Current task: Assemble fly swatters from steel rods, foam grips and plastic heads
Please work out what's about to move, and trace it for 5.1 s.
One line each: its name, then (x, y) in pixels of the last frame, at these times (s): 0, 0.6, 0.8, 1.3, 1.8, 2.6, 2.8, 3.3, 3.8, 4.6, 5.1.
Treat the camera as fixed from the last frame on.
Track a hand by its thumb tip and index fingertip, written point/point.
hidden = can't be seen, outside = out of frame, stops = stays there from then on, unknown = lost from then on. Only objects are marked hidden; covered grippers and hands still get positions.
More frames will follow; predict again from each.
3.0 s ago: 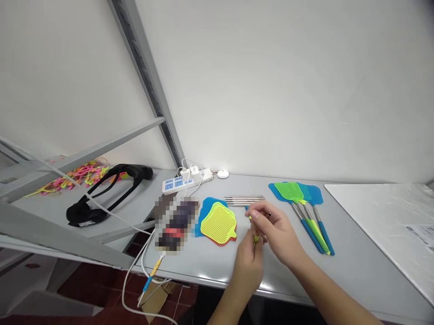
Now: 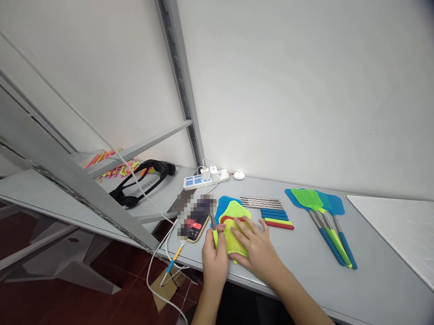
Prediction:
lime-yellow foam grip: hidden (217, 238) (225, 240) (249, 243) (276, 248) hidden hidden hidden (248, 264) outside outside
telescopic steel rod: hidden (216, 221) (239, 217) (264, 213) (296, 237) (314, 251) (323, 262) (346, 280) (375, 323) outside outside
lime-yellow swatter head: (235, 239) (242, 233) (253, 236) (284, 233) (353, 220) (360, 231) (377, 247) outside hidden hidden hidden
red swatter head: (229, 221) (234, 230) stops
right hand: (232, 253)/(231, 230) (244, 252)/(238, 237) (256, 261)/(249, 242) (289, 229)/(289, 214) (363, 217)/(358, 216) (371, 226)/(357, 223) (375, 244)/(356, 241) outside/(433, 278) outside outside outside

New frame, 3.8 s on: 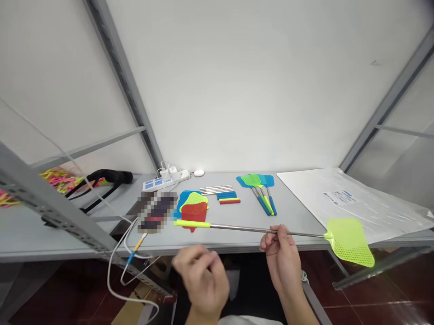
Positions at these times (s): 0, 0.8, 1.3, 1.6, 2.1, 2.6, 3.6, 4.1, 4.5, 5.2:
lime-yellow foam grip: (192, 224) (102, 272) (149, 273) (183, 250) (168, 258) (163, 255) (167, 250) (212, 226) (284, 214) (266, 201)
telescopic steel rod: (264, 230) (248, 248) (280, 243) (314, 243) (298, 243) (267, 238) (224, 239) (237, 226) (309, 208) (261, 187)
lime-yellow swatter head: (350, 241) (411, 236) (411, 218) (426, 223) (417, 227) (379, 224) (288, 224) (281, 223) (369, 203) (255, 177)
left hand: (219, 247)/(219, 240) (180, 245)/(182, 270) (209, 249)/(219, 268) (171, 249)/(185, 257) (167, 250)/(174, 266) (158, 250)/(170, 253) (161, 242)/(171, 249) (211, 222)/(222, 227) (247, 221)/(252, 219) (237, 220)/(240, 220)
right hand: (280, 225)/(272, 229) (328, 229)/(321, 235) (267, 243)/(261, 240) (292, 238)/(282, 240) (290, 238)/(282, 240) (302, 231)/(287, 233) (290, 228)/(286, 216) (271, 225)/(265, 211) (284, 206)/(276, 207) (264, 190)/(267, 193)

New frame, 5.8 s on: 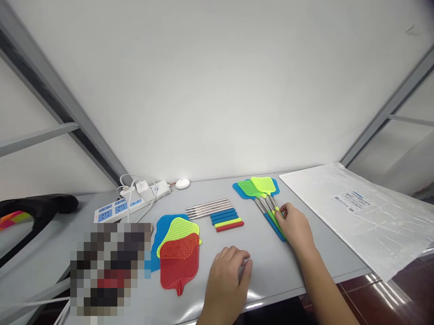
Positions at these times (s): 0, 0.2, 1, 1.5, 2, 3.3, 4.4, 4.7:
lime-yellow foam grip: (279, 214) hidden hidden hidden hidden (285, 226) stops
red foam grip: (230, 227) (230, 227) (234, 235) (241, 256) (222, 266) (238, 261) (239, 251) (204, 292)
telescopic steel rod: hidden hidden (205, 209) (205, 207) (254, 195) (244, 294) (234, 254) (195, 259)
left hand: (249, 262)/(252, 265) (248, 263)/(253, 268) (252, 265)/(239, 240) (243, 266)/(244, 261) (230, 268)/(231, 271) (247, 277)/(247, 292) (236, 258)/(243, 261) (197, 288)/(205, 271)
right hand: (277, 210)/(281, 214) (275, 209)/(278, 215) (208, 204)/(209, 207) (209, 206)/(210, 207) (244, 208)/(246, 206) (241, 276)/(237, 296) (231, 225)/(237, 243) (204, 238)/(191, 230)

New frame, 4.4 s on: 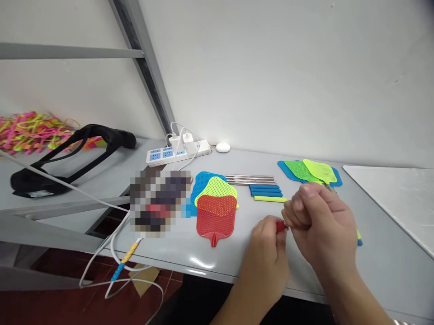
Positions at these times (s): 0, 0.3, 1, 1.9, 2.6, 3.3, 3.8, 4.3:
telescopic steel rod: hidden (333, 200) (333, 200) (274, 234) (281, 243) (283, 293) (301, 287) (354, 320)
red foam grip: (279, 227) (235, 252) (182, 258) (245, 245) (240, 273) (230, 315) (123, 318) (143, 310)
telescopic steel rod: (288, 225) (239, 214) (192, 217) (272, 233) (289, 247) (288, 302) (313, 306) outside
red swatter head: (216, 217) (216, 217) (219, 224) (349, 223) (364, 231) (417, 304) hidden hidden
left hand: (282, 231)/(290, 238) (242, 242)/(246, 230) (194, 251)/(196, 229) (257, 248)/(262, 239) (275, 263)/(280, 254) (293, 317)/(291, 298) (212, 281)/outside (218, 280)/outside
right hand: (302, 188)/(306, 212) (272, 188)/(250, 178) (219, 229)/(228, 195) (376, 225)/(362, 221) (391, 239)/(371, 245) (320, 296)/(308, 293) outside (427, 323)/outside

